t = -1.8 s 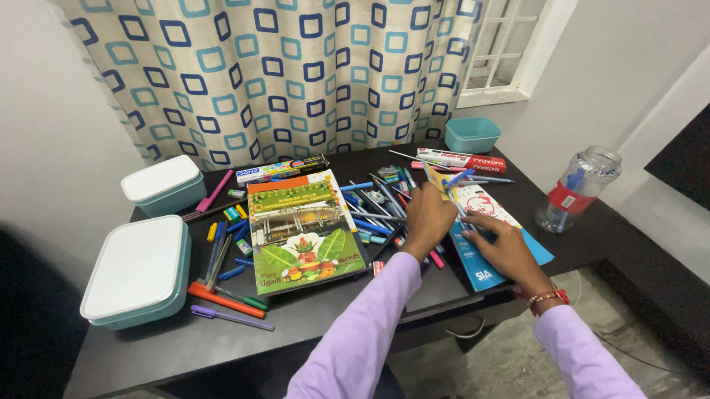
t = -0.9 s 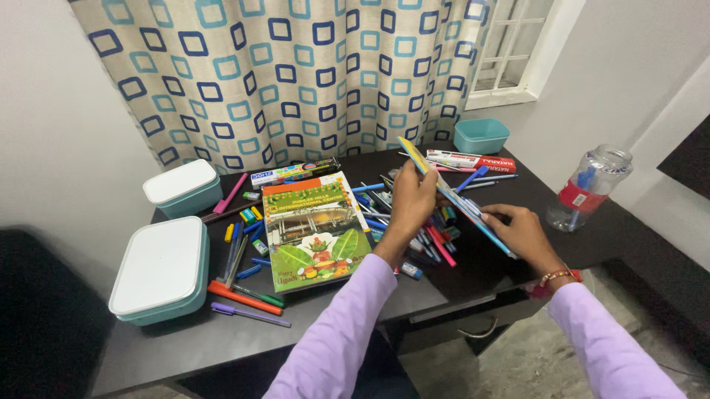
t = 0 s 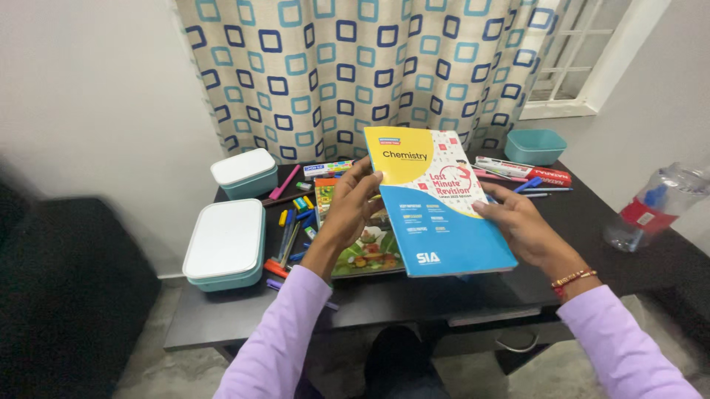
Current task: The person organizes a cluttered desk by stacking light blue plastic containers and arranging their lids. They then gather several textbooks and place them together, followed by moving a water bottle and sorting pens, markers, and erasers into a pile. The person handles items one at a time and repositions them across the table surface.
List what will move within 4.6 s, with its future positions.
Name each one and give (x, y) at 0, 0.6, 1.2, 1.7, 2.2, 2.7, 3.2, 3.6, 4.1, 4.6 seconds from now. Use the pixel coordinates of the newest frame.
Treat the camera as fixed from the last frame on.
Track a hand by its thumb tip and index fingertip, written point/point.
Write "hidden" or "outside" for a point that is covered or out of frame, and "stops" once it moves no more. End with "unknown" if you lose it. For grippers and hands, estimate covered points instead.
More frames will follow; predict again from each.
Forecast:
blue and yellow chemistry book: (435, 202) (345, 193) (362, 201) (450, 191) (469, 184) (485, 181) (516, 172) (476, 167) (461, 170) (462, 152)
green and orange book stack: (364, 238) (364, 238) (364, 238) (364, 238) (371, 215) (379, 198) (361, 171) (389, 181) (389, 198) (396, 194)
left hand: (379, 175)/(387, 159) (315, 206)/(296, 160) (329, 210)/(307, 167) (336, 208)/(318, 214) (341, 199)/(323, 199) (354, 180)/(348, 174) (310, 160)/(305, 138) (331, 156)/(337, 136) (344, 175)/(338, 152) (345, 181)/(335, 154)
right hand: (479, 205)/(472, 188) (415, 197)/(407, 187) (399, 215)/(389, 202) (475, 216)/(473, 197) (486, 219)/(494, 199) (499, 217)/(507, 198) (518, 216)/(525, 200) (463, 215)/(467, 193) (452, 215)/(449, 196) (431, 217)/(441, 178)

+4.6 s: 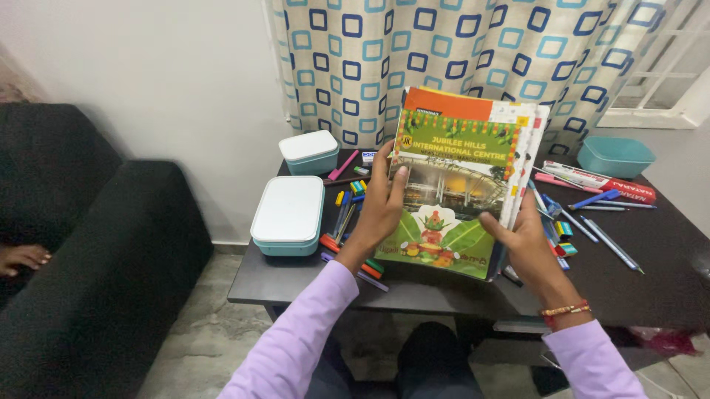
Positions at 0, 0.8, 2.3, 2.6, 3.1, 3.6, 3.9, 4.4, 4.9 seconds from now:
green and orange book stack: (455, 186) (450, 201) (477, 183) (499, 224) (518, 219) (501, 208) (475, 214) (458, 219) (458, 227)
clear bottle with red label: outside outside outside outside outside outside outside (687, 156) (546, 119)
left hand: (404, 168)/(396, 140) (405, 204)/(388, 177) (443, 200)/(417, 163) (461, 221)/(453, 192) (487, 224)/(474, 192) (466, 215)/(452, 185) (443, 218)/(433, 190) (429, 218)/(422, 188) (424, 218)/(411, 208)
right hand: (488, 215)/(503, 175) (464, 241)/(491, 210) (504, 223)/(530, 188) (534, 240)/(532, 214) (604, 268)/(584, 254) outside outside (646, 173)/outside (531, 132)/(580, 104)

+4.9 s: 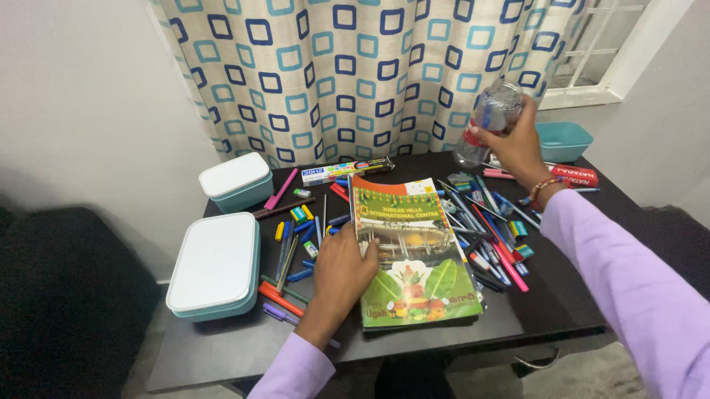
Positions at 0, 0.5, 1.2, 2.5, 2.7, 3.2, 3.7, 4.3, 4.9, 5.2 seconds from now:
green and orange book stack: (410, 250) (407, 250) (408, 247) (604, 236) (667, 233) (668, 257) (639, 256) (622, 255) stops
clear bottle with red label: (486, 124) (438, 132) stops
left hand: (374, 243)/(359, 232) (367, 241)/(349, 226) (371, 235)/(358, 214) (449, 240)/(439, 206) (442, 241)/(433, 208) (432, 243)/(426, 216) (429, 243)/(423, 219) stops
right hand: (474, 132)/(517, 97) (429, 146)/(465, 112) (449, 205)/(470, 162) (654, 255)/(642, 243) outside/(706, 237) (708, 259)/(709, 245) (671, 263)/(684, 252) (608, 244)/(624, 217) (621, 248)/(645, 227) (624, 248)/(643, 227)

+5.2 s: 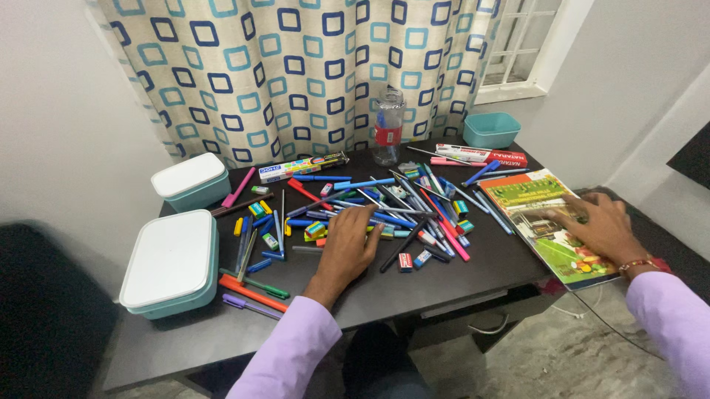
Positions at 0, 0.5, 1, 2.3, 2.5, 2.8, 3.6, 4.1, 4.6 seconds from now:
pile of pens, pencils and erasers: (388, 208) (388, 208) (388, 208) (368, 221) (375, 220) (375, 219) (357, 228) (364, 225) (367, 215)
left hand: (381, 227)/(374, 207) (379, 228)/(372, 207) (372, 221)/(364, 200) (361, 248)/(331, 214) (393, 251)/(375, 212) (387, 260)/(373, 225) (357, 260)/(349, 226) (326, 207)/(317, 190) (295, 176)/(291, 163)
right hand: (551, 219)/(565, 201) (551, 213)/(560, 194) (450, 223)/(459, 185) (439, 229)/(440, 208) (422, 233)/(427, 207) (422, 238)/(421, 211) (380, 243)/(377, 213) (403, 236)/(402, 206) (403, 236)/(406, 208)

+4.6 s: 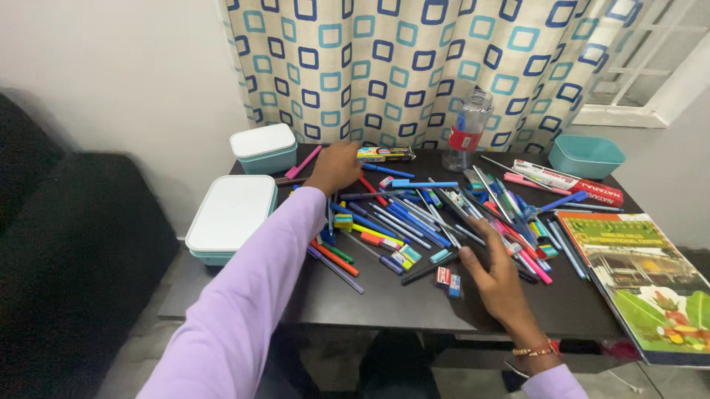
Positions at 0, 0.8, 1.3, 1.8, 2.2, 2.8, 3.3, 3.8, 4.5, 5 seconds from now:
colourful DOMS pencil box: (375, 154) (372, 153) (374, 133) (424, 202) (417, 233) (410, 241) (408, 246) (409, 246) (421, 247) (559, 233)
left hand: (359, 162)/(357, 149) (375, 158)/(378, 146) (374, 149)/(388, 128) (417, 212)/(445, 192) (409, 244)/(439, 223) (404, 253)/(431, 228) (404, 263)/(430, 236) (405, 262)/(431, 238) (419, 259)/(444, 239) (442, 251)/(448, 205)
right hand: (463, 250)/(471, 220) (465, 248)/(464, 232) (465, 248)/(465, 233) (519, 232)/(500, 208) (489, 255)/(470, 232) (479, 262)/(461, 243) (473, 270)/(455, 249) (479, 268)/(457, 253) (486, 265)/(466, 254) (645, 271)/(625, 259)

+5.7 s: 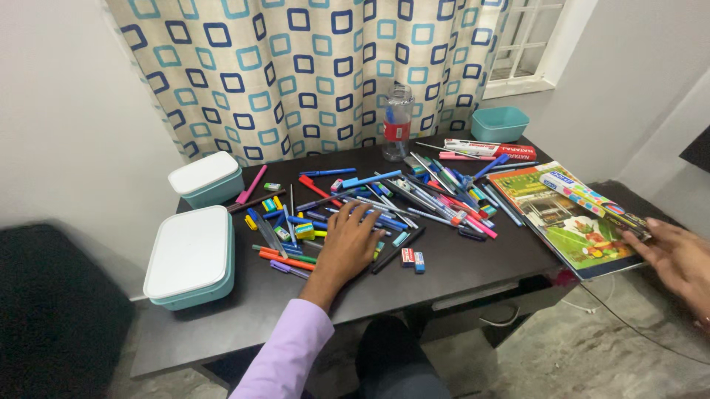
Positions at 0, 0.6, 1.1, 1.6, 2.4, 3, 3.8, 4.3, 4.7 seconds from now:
colourful DOMS pencil box: (593, 202) (592, 210) (567, 197) (558, 191) (543, 182) stops
red and white Nataraj pencil box: (490, 150) (490, 150) (490, 150) (490, 150) (489, 149) (487, 148) (488, 144) (498, 134) (509, 141)
left hand: (382, 234)/(379, 213) (380, 234)/(377, 215) (378, 228)/(376, 209) (383, 199)/(379, 182) (377, 194)/(374, 178) (376, 195)/(372, 179) stops
right hand: (653, 221)/(646, 223) (638, 221)/(648, 229) (566, 198)/(575, 194) (517, 172)/(524, 168) (531, 161)/(528, 146) (518, 159)/(515, 144) (535, 156)/(523, 138) (541, 151)/(537, 133) (558, 164)/(556, 144)

